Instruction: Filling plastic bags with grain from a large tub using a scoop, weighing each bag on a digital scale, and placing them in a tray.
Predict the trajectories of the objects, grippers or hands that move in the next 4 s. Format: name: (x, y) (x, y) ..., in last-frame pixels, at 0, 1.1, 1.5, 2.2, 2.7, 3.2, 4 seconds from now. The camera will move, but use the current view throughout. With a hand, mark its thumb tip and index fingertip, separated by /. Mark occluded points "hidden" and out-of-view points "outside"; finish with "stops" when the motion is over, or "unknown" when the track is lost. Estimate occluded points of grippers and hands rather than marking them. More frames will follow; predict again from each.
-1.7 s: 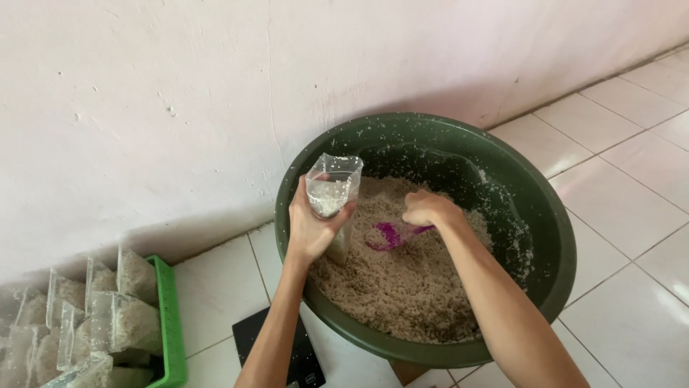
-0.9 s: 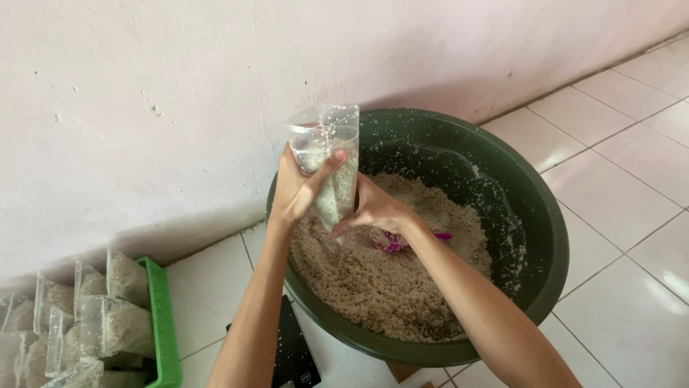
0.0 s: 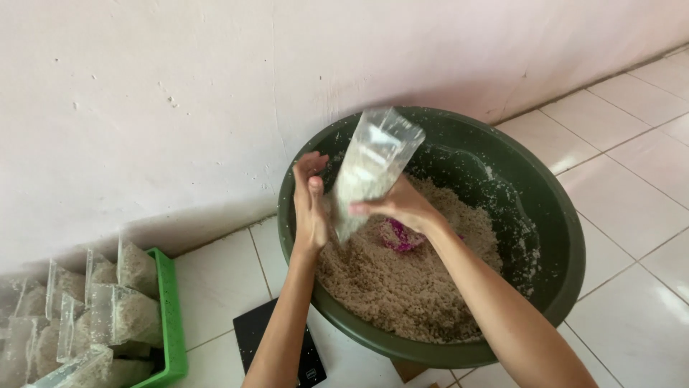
clear plastic bag of grain: (369, 172) (355, 195) (369, 175) (381, 157) (363, 160) (358, 162) (407, 143)
left hand: (311, 174)/(318, 150) (322, 177)/(336, 172) (316, 173)/(331, 170) (382, 217)/(351, 168) (379, 202)/(349, 162) (372, 194)/(343, 178) (334, 177)/(344, 190)
right hand: (337, 222)/(351, 154) (344, 238)/(346, 181) (343, 221)/(351, 161) (358, 187)/(376, 152) (359, 229)/(356, 162) (348, 235)/(344, 177) (380, 185)/(391, 146)

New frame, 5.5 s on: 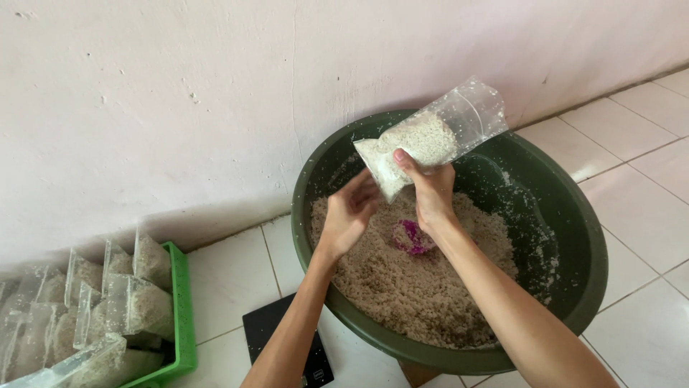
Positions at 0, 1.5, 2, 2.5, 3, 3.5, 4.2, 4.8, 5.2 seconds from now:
clear plastic bag of grain: (428, 136) (356, 145) (354, 147) (354, 148) (373, 161) (375, 153) (416, 150) (408, 155) (406, 167)
left hand: (376, 207)/(373, 169) (388, 194)/(341, 159) (393, 192)/(348, 162) (394, 198)/(353, 165) (403, 213)/(370, 171) (400, 207)/(362, 169) (380, 196)/(372, 180) (378, 193)/(374, 190) (379, 191)/(380, 189)
right hand: (387, 151)/(401, 158) (354, 230)/(379, 169) (409, 218)/(405, 188) (392, 231)/(383, 211) (396, 236)/(395, 220) (396, 211)/(385, 171) (397, 206)/(405, 154) (379, 217)/(390, 156) (387, 217)/(393, 160)

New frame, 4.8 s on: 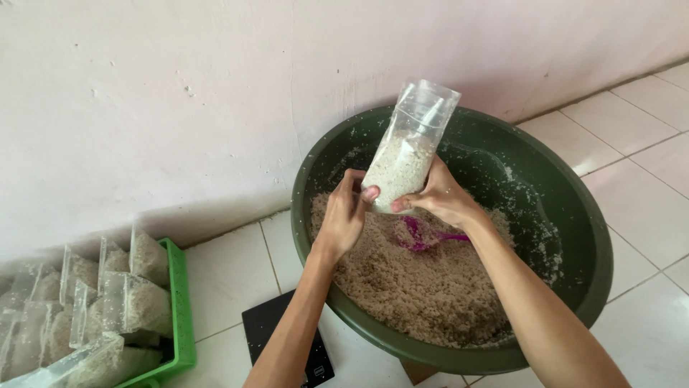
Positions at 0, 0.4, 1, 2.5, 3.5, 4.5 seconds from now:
clear plastic bag of grain: (408, 148) (407, 160) (405, 161) (246, 312) (267, 348) (280, 330)
left hand: (377, 187)/(374, 184) (379, 184)/(379, 183) (362, 181)/(363, 200) (261, 347)/(238, 309) (277, 364)/(256, 334) (260, 351)/(255, 339)
right hand: (379, 211)/(390, 148) (387, 211)/(393, 152) (395, 197)/(407, 145) (247, 364)/(261, 333) (282, 361)/(280, 344) (270, 356)/(293, 314)

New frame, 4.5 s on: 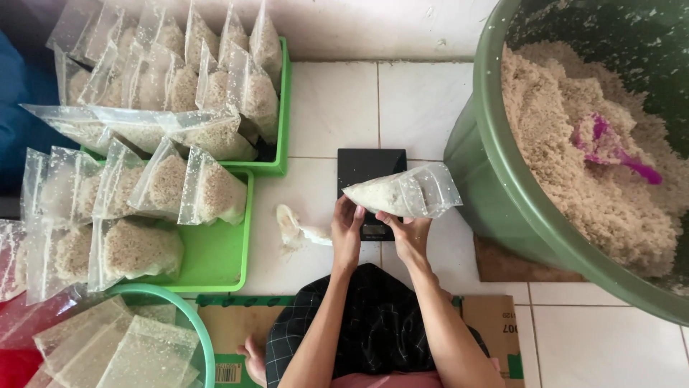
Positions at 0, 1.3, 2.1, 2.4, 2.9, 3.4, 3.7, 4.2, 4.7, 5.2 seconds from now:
purple plastic scoop: (614, 151) (614, 151) (614, 151) (614, 151) (614, 151) (614, 151) (614, 151) (614, 151) (643, 135) (671, 120)
left hand: (362, 206)/(355, 193) (355, 203)/(335, 192) (351, 206)/(351, 195) (349, 207)/(350, 196) (350, 208)/(352, 196) (355, 211)/(359, 196) (360, 205)/(360, 197) (361, 207)/(364, 201) stops
right hand: (371, 214)/(403, 185) (380, 210)/(408, 189) (406, 223)/(406, 199) (411, 226)/(410, 192) (410, 226)/(408, 192) (413, 215)/(415, 190) (465, 230)/(471, 214) (659, 156)/(644, 143) outside/(686, 151) outside

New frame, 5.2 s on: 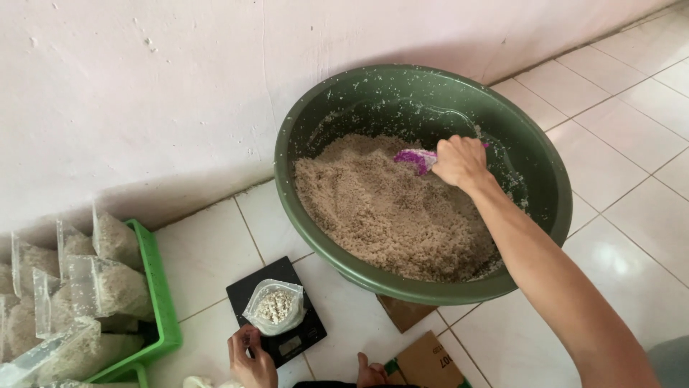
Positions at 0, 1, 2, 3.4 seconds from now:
clear plastic bag of grain: (274, 307) (274, 307) (274, 307) (266, 323)
purple plastic scoop: (424, 160) (434, 166) (305, 255) (285, 294)
left hand: (255, 334)/(256, 332) (252, 336)/(253, 330) (272, 332)/(246, 323) (248, 345)/(255, 336)
right hand: (448, 164)/(452, 170) (465, 167)/(469, 180) (347, 235)/(364, 258) (324, 274)/(331, 277)

